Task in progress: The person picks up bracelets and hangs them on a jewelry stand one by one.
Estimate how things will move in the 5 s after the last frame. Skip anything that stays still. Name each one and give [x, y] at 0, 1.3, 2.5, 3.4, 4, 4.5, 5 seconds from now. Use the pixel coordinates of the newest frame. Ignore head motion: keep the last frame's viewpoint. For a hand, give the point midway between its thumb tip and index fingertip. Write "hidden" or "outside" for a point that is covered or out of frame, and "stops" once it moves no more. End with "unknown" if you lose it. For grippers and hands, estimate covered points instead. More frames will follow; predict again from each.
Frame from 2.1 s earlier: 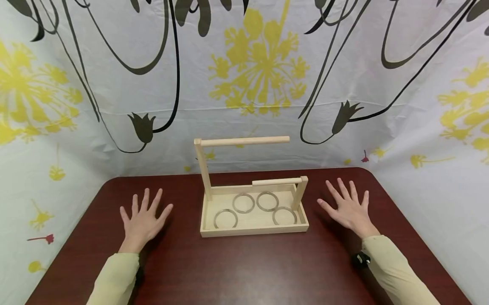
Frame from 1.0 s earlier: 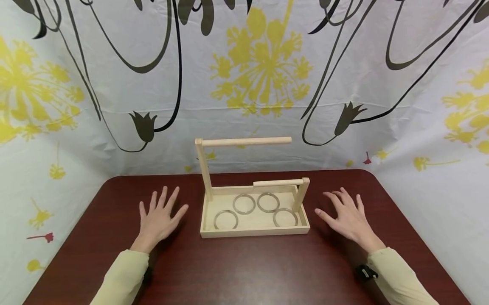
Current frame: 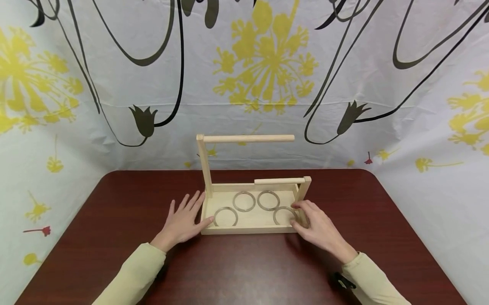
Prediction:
right hand: [295, 215] [249, 216] [243, 205] [241, 203] [242, 203] [241, 204] [236, 204]

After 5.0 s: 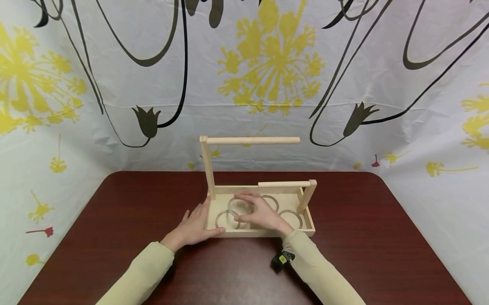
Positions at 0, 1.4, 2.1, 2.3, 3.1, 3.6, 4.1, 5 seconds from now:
translucent pale pink bangle: [240, 208] [237, 201] [264, 180] [273, 178] [302, 167] [305, 155] [296, 144] [283, 147]
right hand: [239, 207] [235, 199] [264, 179] [272, 176] [303, 164] [306, 153] [297, 142] [281, 146]

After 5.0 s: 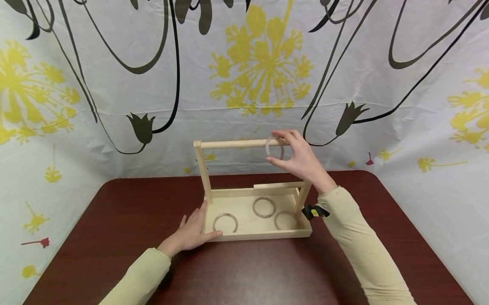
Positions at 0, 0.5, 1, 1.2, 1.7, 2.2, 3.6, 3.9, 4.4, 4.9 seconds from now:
translucent pale pink bangle: [275, 148] [265, 147] [255, 148] [250, 149] [241, 150] [231, 150] [224, 151] stops
right hand: [274, 147] [268, 147] [257, 148] [252, 148] [243, 149] [233, 150] [232, 158] [235, 167] [232, 187] [231, 202]

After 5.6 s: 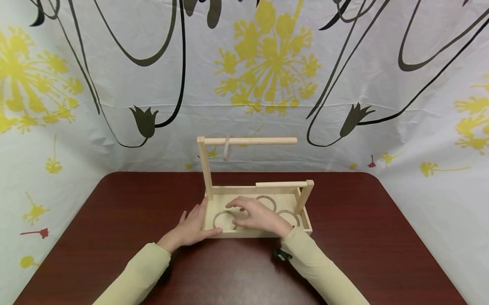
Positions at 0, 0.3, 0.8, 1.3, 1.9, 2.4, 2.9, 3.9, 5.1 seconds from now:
translucent pale pink bangle: [225, 222] [225, 222] [225, 222] [227, 219] [227, 218] [227, 218] [227, 217] [230, 212] [229, 207]
right hand: [234, 215] [232, 219] [230, 221] [234, 218] [229, 218] [228, 217] [227, 217] [229, 212] [227, 207]

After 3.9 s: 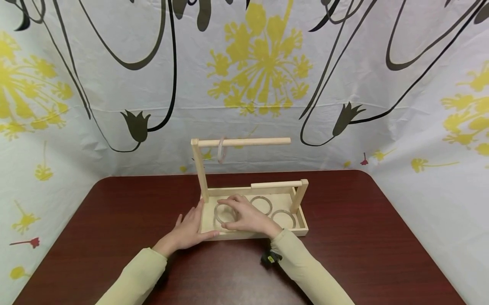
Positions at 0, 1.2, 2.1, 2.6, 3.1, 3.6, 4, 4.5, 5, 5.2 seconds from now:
translucent pale pink bangle: [225, 214] [224, 209] [238, 197] [250, 187] [260, 183] [271, 175] [283, 167] [290, 157] [290, 149] [287, 149]
right hand: [224, 214] [222, 209] [237, 197] [250, 188] [261, 183] [273, 176] [284, 168] [293, 158] [293, 148] [290, 147]

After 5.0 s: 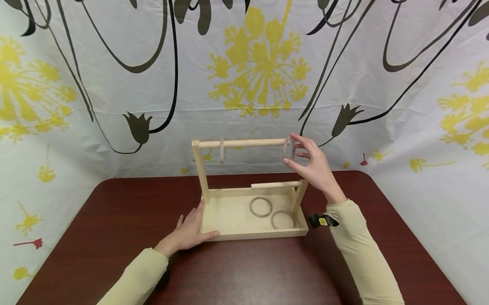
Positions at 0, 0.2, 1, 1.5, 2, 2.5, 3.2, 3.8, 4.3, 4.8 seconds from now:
translucent pale pink bangle: [290, 149] [286, 149] [275, 149] [269, 150] [261, 150] [255, 149] [246, 149] stops
right hand: [293, 148] [289, 148] [279, 148] [273, 148] [265, 149] [259, 149] [249, 149] [249, 148] [259, 147] [270, 153]

